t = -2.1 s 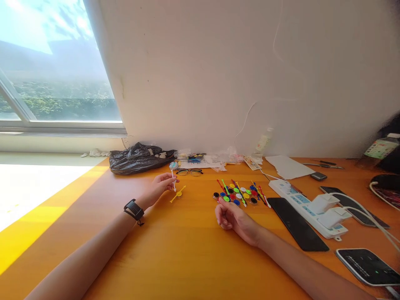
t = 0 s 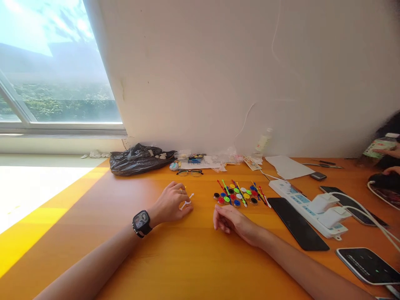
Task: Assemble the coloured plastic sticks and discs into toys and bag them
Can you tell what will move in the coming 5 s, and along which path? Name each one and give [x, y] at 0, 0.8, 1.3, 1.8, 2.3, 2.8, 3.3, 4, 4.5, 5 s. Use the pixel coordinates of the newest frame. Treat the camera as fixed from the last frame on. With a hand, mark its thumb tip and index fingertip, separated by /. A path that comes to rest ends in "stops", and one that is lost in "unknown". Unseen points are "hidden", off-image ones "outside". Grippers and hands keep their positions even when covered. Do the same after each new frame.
white stick-and-disc toy: [187, 202] [187, 202] [188, 202] [186, 196] [183, 194] [180, 192] [176, 190] stops
red plastic disc: [221, 200] [221, 200] [221, 200] [221, 200] [221, 200] [220, 201] [209, 204] stops
left hand: [191, 205]/[189, 207] [192, 210]/[187, 210] [192, 205]/[192, 199] [188, 196]/[184, 197] [190, 198]/[195, 191] [187, 195]/[184, 175] [203, 220]/[213, 200] [204, 221]/[214, 205] stops
right hand: [215, 205]/[217, 228] [215, 206]/[217, 230] [214, 207]/[216, 231] [214, 208]/[215, 232] [208, 229]/[214, 236] [219, 208]/[221, 199] [214, 221]/[209, 201] [221, 204]/[227, 197] [221, 204]/[224, 196] [218, 207]/[221, 208]

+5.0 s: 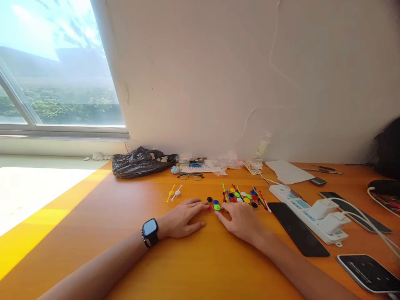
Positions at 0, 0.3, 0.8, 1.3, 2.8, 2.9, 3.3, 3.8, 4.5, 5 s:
red plastic disc: [208, 207] [204, 209] [212, 217] [209, 211] [200, 208] [200, 209] [200, 209] [204, 219] stops
red plastic stick: [223, 195] [224, 198] [221, 200] [223, 207] [208, 218] [209, 217] [211, 216] [213, 209] [206, 208] [205, 214]
left hand: [204, 225]/[213, 208] [204, 225]/[209, 214] [210, 240]/[218, 207] [209, 232]/[214, 205] [200, 211]/[204, 209] [200, 211]/[204, 208] [205, 214]/[202, 211] [208, 227]/[207, 222] [200, 209]/[200, 214] [202, 216]/[199, 219]
right hand: [218, 210]/[221, 212] [217, 213]/[220, 216] [219, 214]/[222, 211] [222, 215]/[230, 226] [217, 220]/[215, 224] [217, 218]/[216, 224] [219, 218]/[220, 223] [221, 212]/[219, 217] [214, 212]/[210, 212] [213, 214]/[211, 217]

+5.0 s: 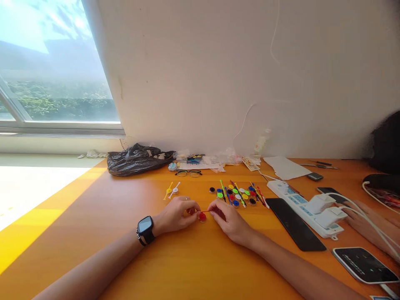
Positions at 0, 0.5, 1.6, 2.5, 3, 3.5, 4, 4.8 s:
red plastic disc: [202, 217] [202, 217] [204, 218] [202, 217] [205, 201] [206, 204] stops
red plastic stick: [204, 212] [205, 214] [207, 217] [205, 214] [206, 201] [206, 204] stops
left hand: [201, 214]/[198, 217] [199, 215]/[201, 218] [204, 220]/[198, 227] [202, 219]/[204, 217] [199, 202]/[203, 202] [198, 204]/[202, 208] [200, 208]/[209, 208] [198, 202]/[205, 196]
right hand: [212, 212]/[209, 214] [213, 216]/[208, 218] [216, 220]/[215, 224] [212, 216]/[209, 221] [217, 205]/[208, 204] [217, 204]/[210, 204] [214, 209]/[205, 207] [216, 202]/[214, 192]

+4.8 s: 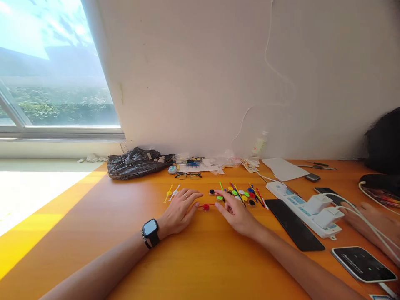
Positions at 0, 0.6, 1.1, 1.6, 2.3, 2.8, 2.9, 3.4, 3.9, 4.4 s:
red plastic disc: [206, 207] [206, 207] [206, 207] [206, 206] [187, 194] [183, 193] stops
red plastic stick: [206, 207] [206, 207] [206, 207] [208, 207] [189, 191] [185, 191] stops
black plastic stick: [224, 199] [224, 199] [224, 199] [224, 199] [224, 199] [224, 199] [224, 199] [224, 204] [221, 216] [213, 212]
left hand: [198, 204]/[204, 198] [197, 203]/[202, 198] [194, 201]/[204, 200] [207, 231]/[216, 212] [200, 210]/[195, 202] [198, 210]/[197, 201] [200, 212]/[203, 206] [204, 232]/[212, 209] unknown
right hand: [216, 204]/[213, 194] [221, 193]/[220, 199] [220, 195]/[218, 202] [218, 197]/[216, 204] [214, 206]/[213, 211] [213, 220]/[214, 225] [214, 219]/[217, 225] [224, 206]/[226, 206] [227, 211]/[223, 213] [220, 210]/[219, 213]

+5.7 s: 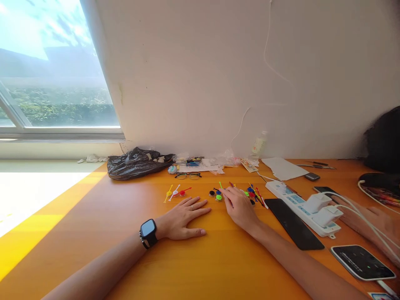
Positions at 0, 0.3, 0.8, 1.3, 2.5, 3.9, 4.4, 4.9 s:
black plastic stick: [219, 191] [216, 198] [216, 195] [208, 204] [209, 196] [201, 213] [206, 217] [208, 218]
black plastic disc: [212, 193] [208, 196] [207, 196] [199, 204] [204, 219] stops
left hand: [205, 237]/[213, 209] [205, 237]/[213, 209] [204, 231]/[212, 206] [205, 231]/[210, 206] [207, 230]/[212, 221] [201, 217]/[200, 210] [205, 224]/[204, 224] [206, 223]/[200, 228]
right hand: [225, 194]/[218, 192] [224, 197]/[216, 198] [224, 198]/[216, 195] [217, 206]/[208, 204] [220, 200]/[217, 196] [203, 216]/[213, 223] [205, 216]/[212, 220] [208, 221]/[211, 220]

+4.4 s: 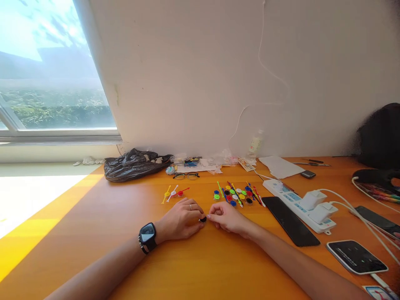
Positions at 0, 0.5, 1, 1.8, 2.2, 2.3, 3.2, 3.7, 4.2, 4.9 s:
black plastic stick: [204, 217] [206, 218] [206, 217] [202, 208] [202, 209] [203, 209] [201, 207] [213, 214] [212, 214] [211, 217]
black plastic disc: [203, 219] [205, 219] [202, 219] [199, 209] [200, 210] [201, 210] [199, 209] [209, 214] [208, 214] [207, 218]
left hand: [203, 224]/[202, 224] [204, 223]/[199, 228] [203, 223]/[203, 220] [199, 211]/[198, 213] [200, 212]/[196, 217] [200, 213]/[197, 217] [198, 210]/[199, 211] [204, 216]/[208, 217] [204, 218]/[206, 221] [207, 221]/[214, 215]
right hand: [204, 216]/[210, 220] [206, 221]/[209, 220] [208, 219]/[209, 222] [209, 216]/[204, 208] [209, 219]/[203, 212] [209, 219]/[203, 213] [208, 218]/[204, 206] [203, 218]/[205, 219] stops

